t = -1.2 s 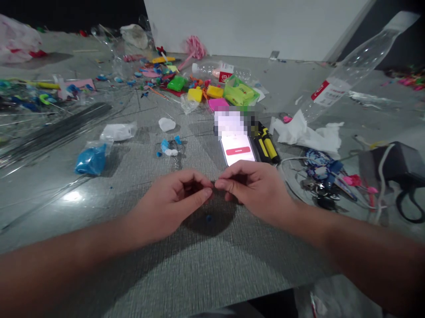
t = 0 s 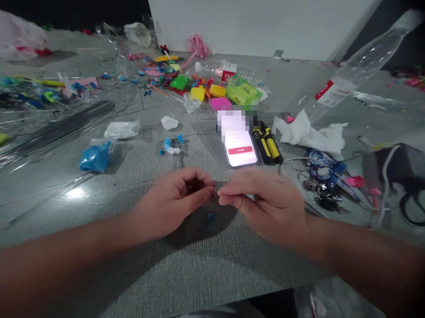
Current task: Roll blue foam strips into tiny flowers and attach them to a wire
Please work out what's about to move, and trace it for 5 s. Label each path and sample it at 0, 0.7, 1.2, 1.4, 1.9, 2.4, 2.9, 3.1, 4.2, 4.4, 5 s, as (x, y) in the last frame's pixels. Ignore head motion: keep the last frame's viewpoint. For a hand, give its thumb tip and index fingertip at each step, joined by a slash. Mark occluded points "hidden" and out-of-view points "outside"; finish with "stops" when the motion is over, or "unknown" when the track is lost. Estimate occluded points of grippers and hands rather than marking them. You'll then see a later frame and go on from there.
tiny blue foam petal: hidden hidden hidden hidden hidden hidden hidden hidden (212, 206) (212, 211) (219, 197)
left hand: (217, 189)/(214, 192) (218, 194)/(215, 197) (213, 201)/(216, 203) (214, 198)/(216, 202) (218, 200)/(218, 206) (216, 199)/(217, 206) (217, 202)/(217, 206) (217, 203)/(217, 208) (210, 203)/(206, 212) (209, 207)/(211, 211) (213, 197)/(211, 204)
right hand: (226, 196)/(220, 197) (223, 204)/(210, 207) (220, 202)/(211, 204) (218, 201)/(213, 204) (219, 200)/(218, 200) (219, 205)/(210, 202) (217, 207)/(217, 204) (216, 208)/(213, 204) (214, 213)/(214, 203) (215, 217)/(215, 199) (222, 204)/(214, 198)

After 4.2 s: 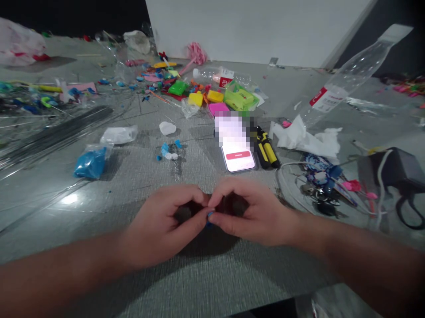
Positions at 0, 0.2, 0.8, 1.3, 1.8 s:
tiny blue foam petal: (210, 214) (210, 219) (217, 204) (215, 197) hidden
left hand: (208, 210)/(204, 219) (207, 214)/(209, 219) (211, 204)/(209, 211) (208, 203)/(208, 209) (202, 242)/(201, 229)
right hand: (212, 221)/(211, 210) (213, 225)/(213, 206) (220, 212)/(212, 206) (217, 208)/(212, 200) (221, 196)/(223, 202)

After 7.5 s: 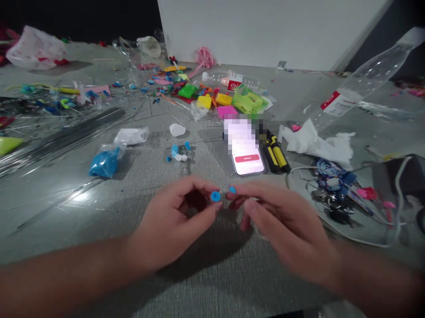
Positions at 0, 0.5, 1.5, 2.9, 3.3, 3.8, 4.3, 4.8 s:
small blue foam rose: (216, 196) (216, 205) (217, 207) (222, 204) (228, 210) (230, 216) (230, 234) (231, 232)
tiny blue foam petal: (232, 190) (229, 194) (224, 200) (229, 205) hidden hidden hidden hidden
left hand: (219, 204)/(218, 195) (219, 210)/(217, 202) (213, 211)/(218, 203) (218, 215)/(228, 199) (220, 221)/(239, 204) (219, 225)/(247, 208) (229, 246)/(254, 233) (228, 242)/(254, 229)
right hand: (245, 205)/(228, 195) (236, 253)/(231, 195) (233, 252)/(231, 203) (241, 226)/(235, 194) (233, 225)/(236, 211) (231, 230)/(241, 225) (228, 248)/(257, 232) (233, 258)/(248, 219)

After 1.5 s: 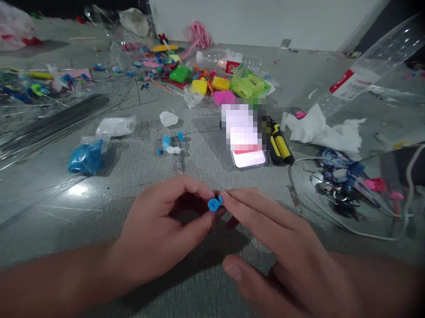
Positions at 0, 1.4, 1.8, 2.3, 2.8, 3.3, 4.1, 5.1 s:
small blue foam rose: (213, 205) (219, 202) (225, 210) (228, 217) (228, 238) (229, 237) (237, 212) (235, 176)
left hand: (209, 210)/(214, 201) (215, 214)/(225, 197) (217, 221)/(238, 203) (216, 226)/(247, 208) (226, 251)/(257, 240) (225, 248)/(257, 235) (227, 249)/(225, 211) (183, 171)/(169, 182)
right hand: (231, 261)/(229, 203) (240, 228)/(233, 192) (231, 228)/(234, 212) (229, 233)/(241, 229) (226, 254)/(259, 234) (231, 268)/(249, 222) (235, 232)/(230, 215) (231, 185)/(232, 178)

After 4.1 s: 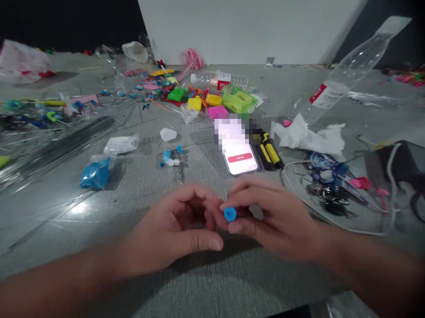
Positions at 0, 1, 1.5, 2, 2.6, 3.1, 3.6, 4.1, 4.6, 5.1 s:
small blue foam rose: (230, 214) (229, 183) (227, 183) (219, 195) (222, 197) (218, 201) (214, 206) (211, 210) (212, 212) (227, 192)
wire hoop with blue and white flowers: (172, 157) (171, 157) (188, 196) (193, 201) (201, 183) (182, 170) (180, 174) (180, 167) (184, 166) (192, 179)
left hand: (223, 246)/(219, 214) (183, 181)/(170, 192) (197, 228)/(176, 242) (196, 221)/(189, 193) (206, 204)/(202, 179) (206, 186)/(201, 177) (207, 190)/(199, 182) (206, 183)/(201, 174) (204, 181)/(200, 166) (203, 178)/(207, 179)
right hand: (228, 231)/(223, 217) (226, 191)/(227, 184) (226, 191)/(226, 187) (218, 203)/(215, 198) (219, 208)/(222, 204) (219, 223)/(210, 208) (215, 208)/(219, 219) (216, 206)/(218, 211) (217, 215)/(210, 210) (228, 197)/(226, 188)

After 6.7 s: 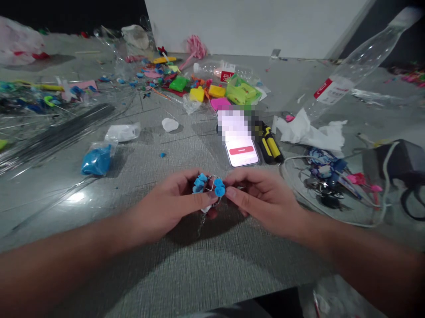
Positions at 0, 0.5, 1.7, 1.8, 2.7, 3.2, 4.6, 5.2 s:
small blue foam rose: (220, 191) (222, 198) (223, 195) (223, 194) (233, 195) (226, 192) stops
wire hoop with blue and white flowers: (207, 190) (206, 190) (205, 185) (205, 185) (208, 200) (207, 200) (207, 197) (209, 196)
left hand: (220, 196)/(217, 192) (221, 198)/(217, 196) (218, 194)/(213, 192) (222, 195)/(216, 191) (225, 190)/(217, 189) (221, 192)/(218, 192) (220, 190)/(218, 190) (220, 191)/(225, 181)
right hand: (226, 191)/(223, 190) (224, 190)/(225, 198) (229, 203)/(227, 197) (226, 209)/(229, 192) (233, 202)/(227, 197) (224, 201)/(224, 191) (228, 200)/(222, 190) (234, 201)/(226, 190)

